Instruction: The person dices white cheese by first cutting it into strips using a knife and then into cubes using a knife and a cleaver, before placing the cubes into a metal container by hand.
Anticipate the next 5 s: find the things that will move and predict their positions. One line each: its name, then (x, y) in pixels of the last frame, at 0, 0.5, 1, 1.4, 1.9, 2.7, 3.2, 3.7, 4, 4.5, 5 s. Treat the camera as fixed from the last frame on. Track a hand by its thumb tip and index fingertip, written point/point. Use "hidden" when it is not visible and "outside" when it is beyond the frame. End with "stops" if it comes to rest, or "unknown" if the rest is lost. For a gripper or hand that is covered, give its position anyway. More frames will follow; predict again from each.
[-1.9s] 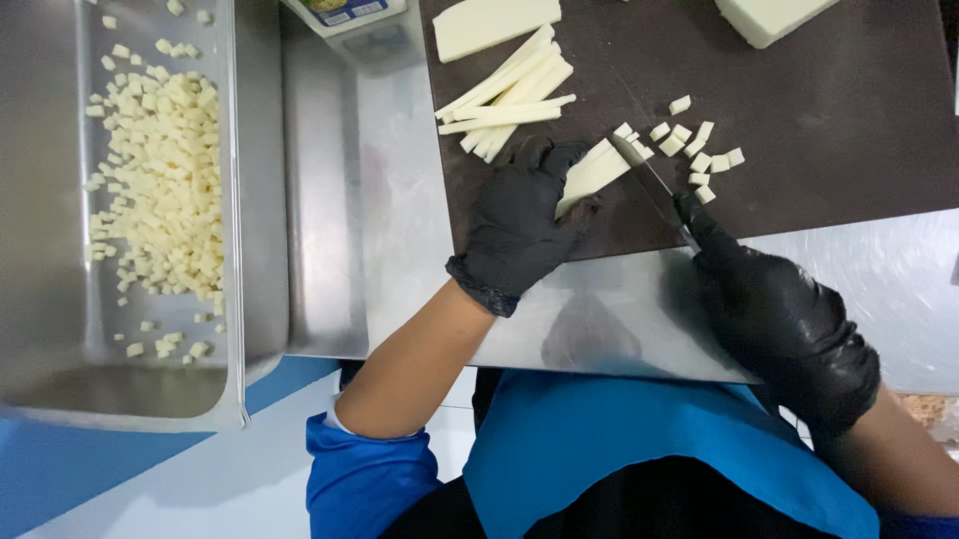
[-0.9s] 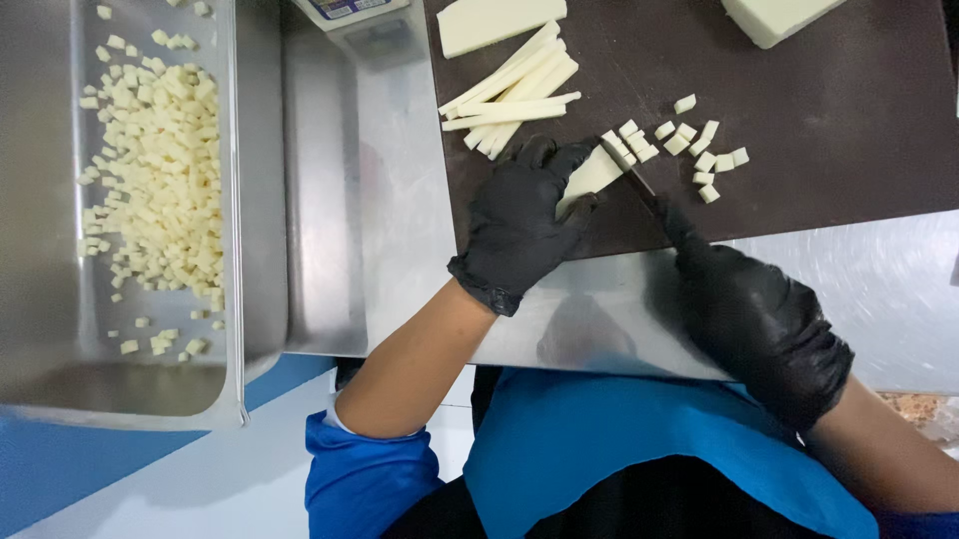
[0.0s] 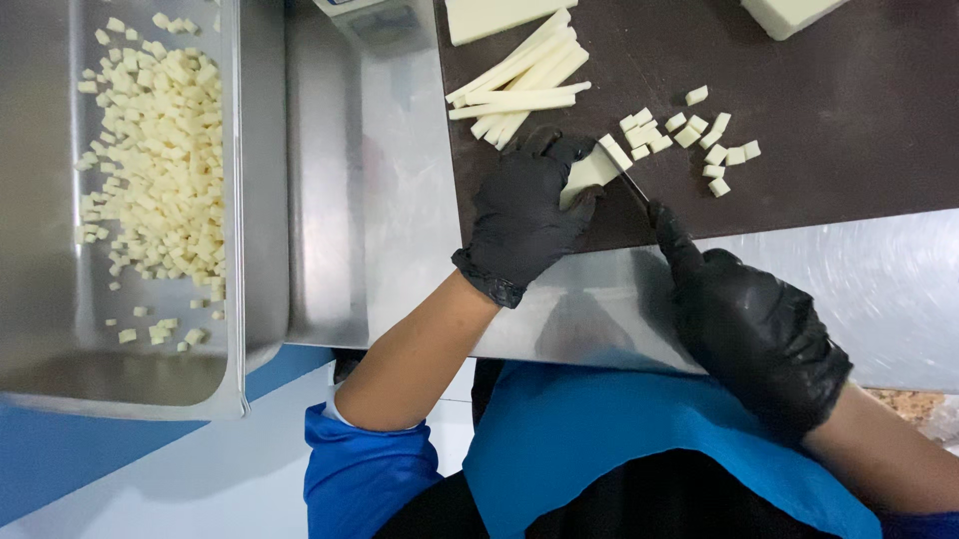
kitchen knife: (635, 192) (632, 187) (625, 194) (624, 184) (616, 195) (606, 188) (598, 200) (593, 194) (589, 200) (588, 189) (580, 207)
bundle of white cheese strips: (589, 172) (568, 180) (566, 182) (566, 181) (560, 180) (550, 177) (554, 184) (547, 181) stops
left hand: (601, 187)/(591, 136) (556, 219)/(542, 153) (556, 214)/(546, 163) (556, 213)/(546, 167) (555, 206)/(547, 158) (550, 200)/(535, 155) (554, 210)/(542, 170) (541, 206)/(524, 165) (543, 213)/(527, 167) (535, 205)/(519, 180) (538, 210)/(523, 178)
right hand: (678, 294)/(670, 205) (673, 292)/(660, 202) (666, 305)/(653, 205) (653, 288)/(653, 197) (660, 296)/(648, 208) (655, 296)/(641, 203) (645, 307)/(626, 213) (640, 292)/(623, 199) (641, 307)/(612, 207) (628, 279)/(610, 188) (635, 307)/(607, 214)

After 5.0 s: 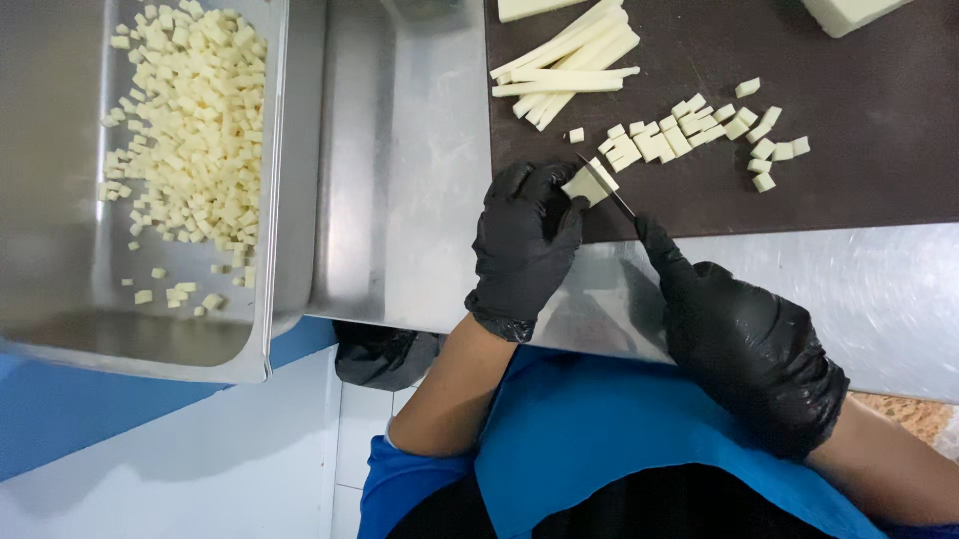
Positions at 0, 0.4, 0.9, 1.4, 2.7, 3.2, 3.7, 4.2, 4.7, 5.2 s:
kitchen knife: (622, 205) (623, 201) (612, 206) (613, 200) (660, 174) (685, 156) (662, 169) (665, 167) (670, 160) (663, 165)
bundle of white cheese strips: (562, 81) (562, 81) (562, 81) (562, 81) (578, 17) (606, 139) (595, 162) (579, 168) stops
left hand: (578, 205)/(567, 171) (572, 203)/(562, 174) (569, 196)/(552, 169) (574, 199)/(559, 183) (564, 32)/outside (597, 187)/(589, 105) (580, 210)/(574, 136) (534, 187)/(530, 169) (546, 172)/(538, 135) (586, 196)/(567, 132)
right hand: (668, 310)/(651, 214) (640, 276)/(636, 189) (654, 308)/(634, 206) (631, 285)/(633, 200) (689, 257)/(677, 166) (707, 245)/(705, 156) (688, 249)/(684, 173) (691, 254)/(696, 175) (691, 255)/(698, 162) (689, 260)/(693, 174)

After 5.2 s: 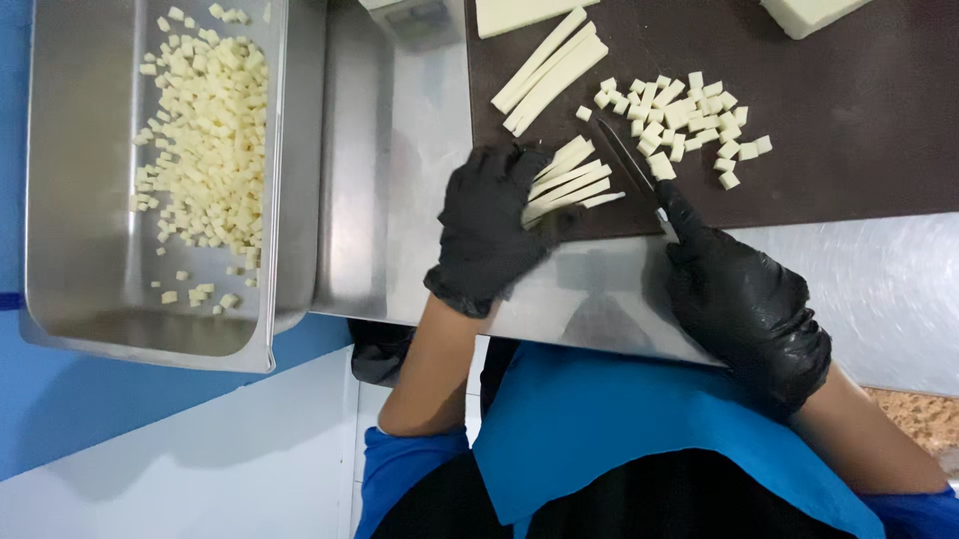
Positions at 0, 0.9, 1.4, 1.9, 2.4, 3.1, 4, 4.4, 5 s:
kitchen knife: (641, 178) (636, 178) (634, 177) (633, 179) (642, 175) (638, 183) (646, 186) (629, 206) (624, 208)
bundle of white cheese strips: (557, 183) (559, 186) (547, 189) (565, 192) (577, 186) stops
thin white cheese strip: (538, 57) (538, 57) (539, 50) (508, 76) stops
left hand: (567, 210)/(545, 151) (543, 211)/(540, 192) (520, 97)/(512, 66) (573, 235)/(544, 139) (571, 216)/(537, 154) (577, 219)/(561, 151) (584, 226)/(557, 156) (588, 213)/(568, 149) (596, 206)/(573, 154)
right hand: (671, 269)/(671, 186) (667, 267)/(667, 189) (663, 265)/(665, 187) (662, 269)/(660, 192) (664, 271)/(673, 186) (671, 271)/(661, 194) (673, 291)/(668, 205) (664, 317)/(653, 231) (665, 323)/(651, 242)

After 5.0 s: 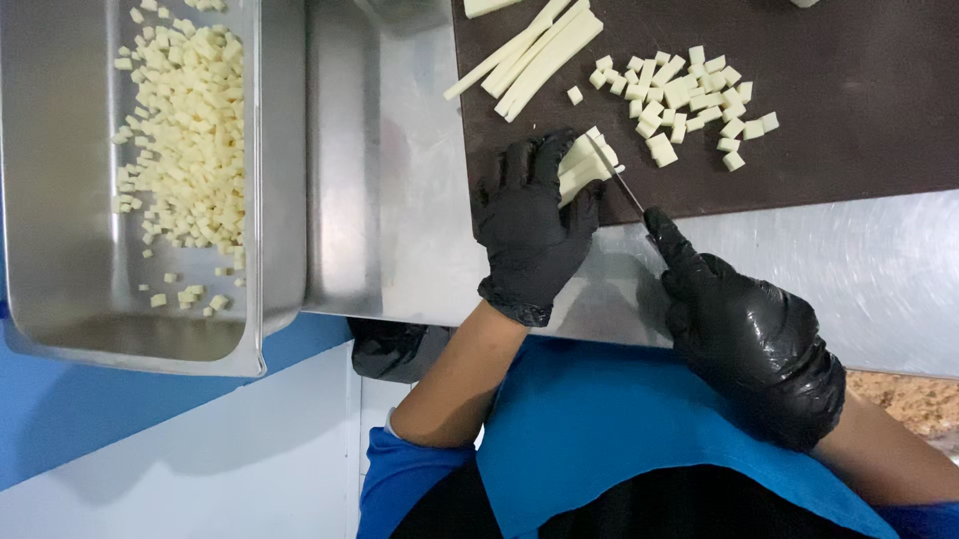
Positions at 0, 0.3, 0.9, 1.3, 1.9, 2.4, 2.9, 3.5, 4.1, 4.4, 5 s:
kitchen knife: (626, 190) (623, 187) (630, 185) (626, 183) (619, 190) (617, 179) (608, 189) (604, 185) (598, 194) (596, 197) (596, 188)
bundle of white cheese strips: (575, 171) (575, 168) (578, 167) (571, 170) (570, 174) (568, 174) (559, 176) (558, 180) (548, 178) (550, 183) (538, 181)
left hand: (596, 189)/(571, 134) (593, 191)/(569, 130) (594, 187)/(566, 126) (587, 193)/(563, 134) (588, 193)/(561, 141) (583, 204)/(556, 136) (575, 196)/(543, 139) (572, 203)/(549, 140) (558, 200)/(537, 149) (560, 203)/(537, 153) (546, 205)/(519, 155)
right hand: (671, 309)/(655, 226) (669, 305)/(653, 209) (666, 288)/(660, 200) (673, 294)/(651, 206) (669, 308)/(645, 213) (653, 279)/(646, 193) (655, 294)/(635, 203) (645, 285)/(636, 192) (649, 290)/(628, 203) (646, 301)/(625, 205) (644, 288)/(626, 195)

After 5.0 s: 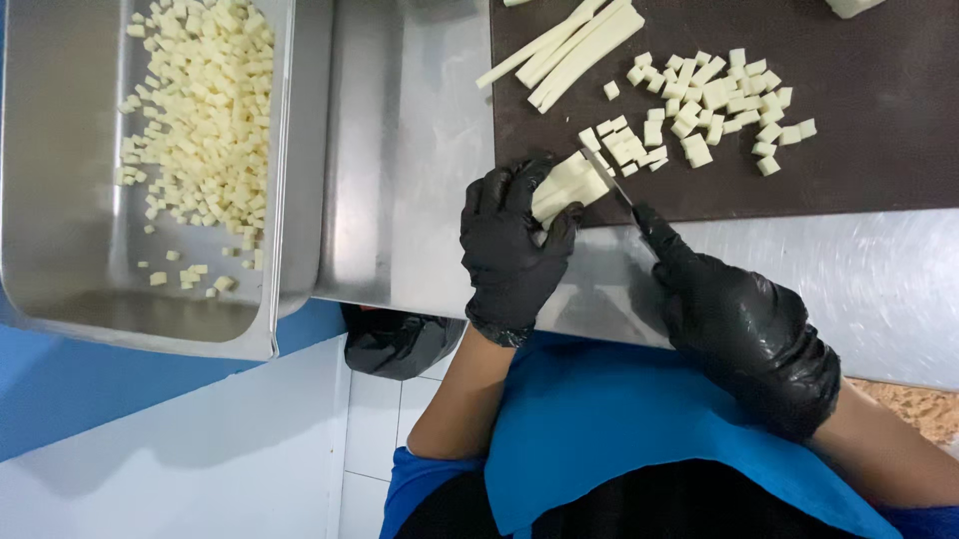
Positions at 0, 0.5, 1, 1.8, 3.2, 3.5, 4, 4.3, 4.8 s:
kitchen knife: (620, 196) (614, 206) (615, 201) (602, 211) (591, 204) (603, 191) (591, 210) (590, 215) (610, 182)
bundle of white cheese strips: (565, 186) (565, 189) (563, 194) (562, 194) (560, 196) (552, 189) (554, 191) (557, 192) (545, 196)
left hand: (572, 209)/(551, 158) (571, 212)/(555, 159) (576, 211)/(557, 160) (573, 217)/(552, 167) (565, 220)/(550, 180) (537, 208)/(518, 172) (554, 208)/(536, 179) (558, 214)/(540, 183) (540, 215)/(526, 194)
right hand: (661, 297)/(649, 205) (645, 307)/(641, 215) (636, 284)/(636, 195) (640, 313)/(628, 216) (636, 306)/(615, 204) (645, 279)/(631, 196) (637, 306)/(618, 217) (638, 318)/(617, 218) (631, 278)/(634, 190)

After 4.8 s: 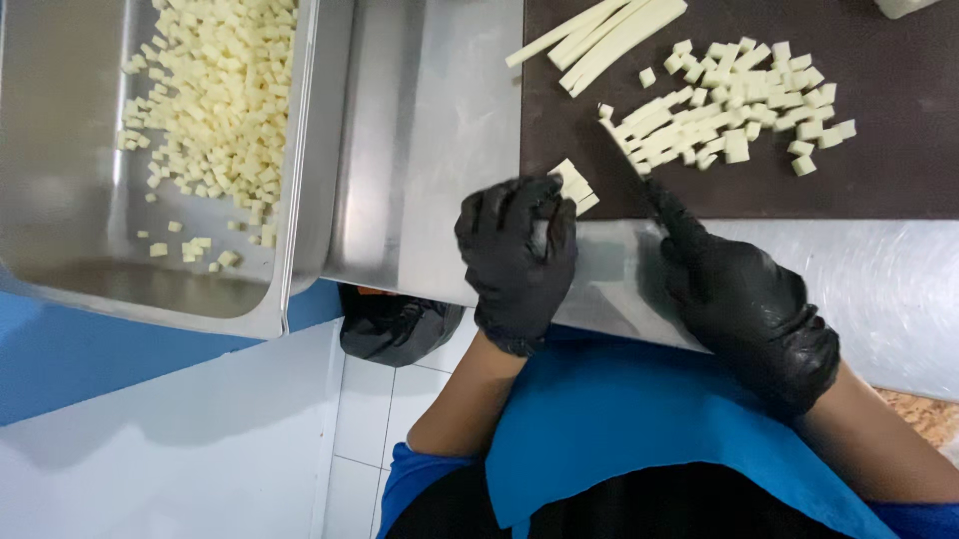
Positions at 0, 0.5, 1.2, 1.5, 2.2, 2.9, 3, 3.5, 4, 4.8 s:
kitchen knife: (637, 175) (634, 208) (629, 215) (623, 217) (644, 220) (627, 205) (630, 206) (622, 212) (619, 219) (616, 236)
bundle of white cheese strips: (572, 186) (574, 177) (573, 169) (572, 167) (557, 162) (560, 159) stops
left hand: (565, 205)/(552, 183) (570, 213)/(559, 186) (575, 211)/(565, 184) (578, 205)/(565, 184) (561, 198)/(556, 180) (555, 185)/(557, 161) (558, 188)/(558, 162) (565, 197)/(562, 176) (565, 191)/(556, 178) (572, 176)/(541, 149)
right hand: (652, 275)/(661, 185) (660, 309)/(661, 218) (696, 322)/(672, 236) (687, 320)/(660, 230) (704, 317)/(688, 240) (671, 303)/(659, 213) (666, 306)/(659, 215) (684, 324)/(660, 237) (682, 326)/(660, 237) (655, 322)/(642, 241)

